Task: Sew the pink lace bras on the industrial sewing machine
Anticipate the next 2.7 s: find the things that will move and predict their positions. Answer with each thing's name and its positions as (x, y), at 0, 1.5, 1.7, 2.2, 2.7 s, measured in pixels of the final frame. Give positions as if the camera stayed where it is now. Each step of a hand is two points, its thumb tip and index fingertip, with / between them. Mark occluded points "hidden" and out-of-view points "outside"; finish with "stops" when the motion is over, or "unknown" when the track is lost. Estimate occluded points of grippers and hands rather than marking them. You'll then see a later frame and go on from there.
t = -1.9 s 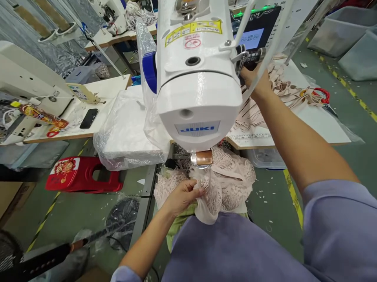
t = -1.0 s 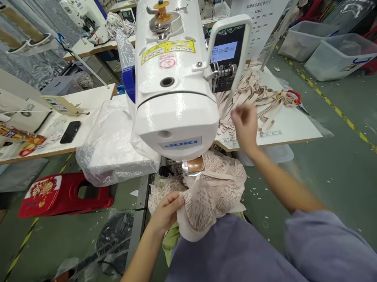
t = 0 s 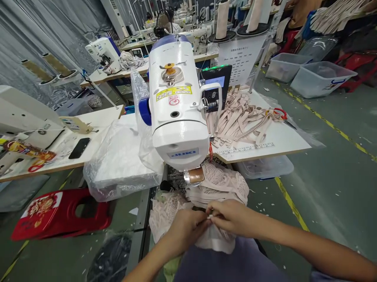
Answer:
pink lace bra: (209, 230) (196, 197) (193, 196) (196, 195) (203, 211)
left hand: (209, 222)/(202, 232) (161, 166)/(159, 181) (167, 170)/(160, 182) (180, 168)/(180, 170) (226, 231)/(220, 203)
right hand: (214, 220)/(207, 217) (209, 174)/(199, 170) (214, 180)/(198, 175) (221, 182)/(214, 178) (213, 223)/(213, 235)

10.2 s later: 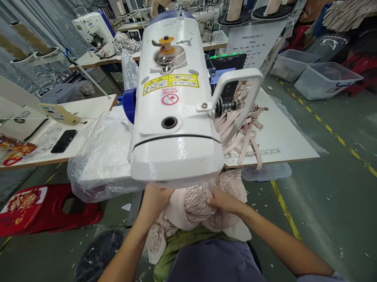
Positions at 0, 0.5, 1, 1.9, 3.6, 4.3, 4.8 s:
pink lace bra: (197, 208) (202, 209) (213, 220) (189, 199) (213, 223) (183, 208) (194, 207)
right hand: (205, 198)/(193, 191) (219, 215)/(219, 219) unknown

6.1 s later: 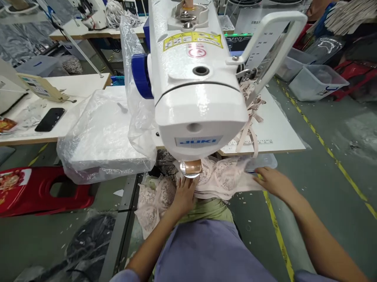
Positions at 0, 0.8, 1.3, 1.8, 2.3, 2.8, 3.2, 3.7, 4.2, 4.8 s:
pink lace bra: (219, 178) (234, 171) stops
pink lace bra: (156, 200) (156, 200) (176, 196) (195, 193) (194, 192) (195, 193) (196, 192) (196, 192) (196, 191) (201, 205)

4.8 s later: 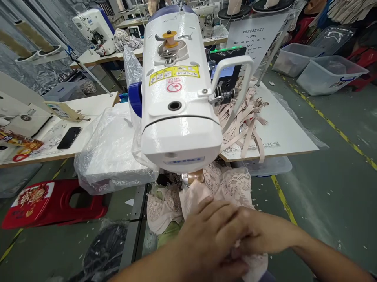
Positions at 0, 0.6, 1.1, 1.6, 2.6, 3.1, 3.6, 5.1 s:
pink lace bra: (209, 215) (198, 196) (200, 195) (198, 196) (218, 214) (198, 196) (200, 194) (227, 186)
left hand: (248, 264)/(244, 226) (189, 180)/(180, 190) (182, 170)/(179, 170) (177, 167)/(172, 169) (203, 211)/(198, 189) (185, 176)/(185, 179) (186, 173)/(182, 171) (191, 201)/(201, 187)
right hand: (232, 243)/(235, 255) (200, 181)/(209, 186) (200, 172)/(209, 175) (207, 173)/(203, 159) (231, 198)/(230, 203) (197, 176)/(215, 184) unknown

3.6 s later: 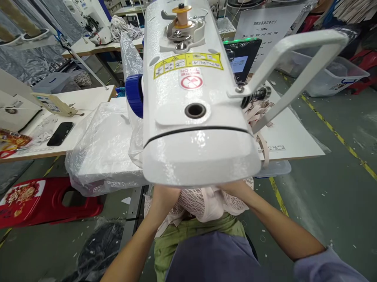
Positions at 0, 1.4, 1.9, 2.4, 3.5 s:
pink lace bra: (203, 202) (231, 193) (212, 198) stops
pink lace bra: (162, 228) (162, 228) (159, 236) (157, 245) hidden
left hand: (186, 176)/(182, 173) (190, 204)/(201, 189) unknown

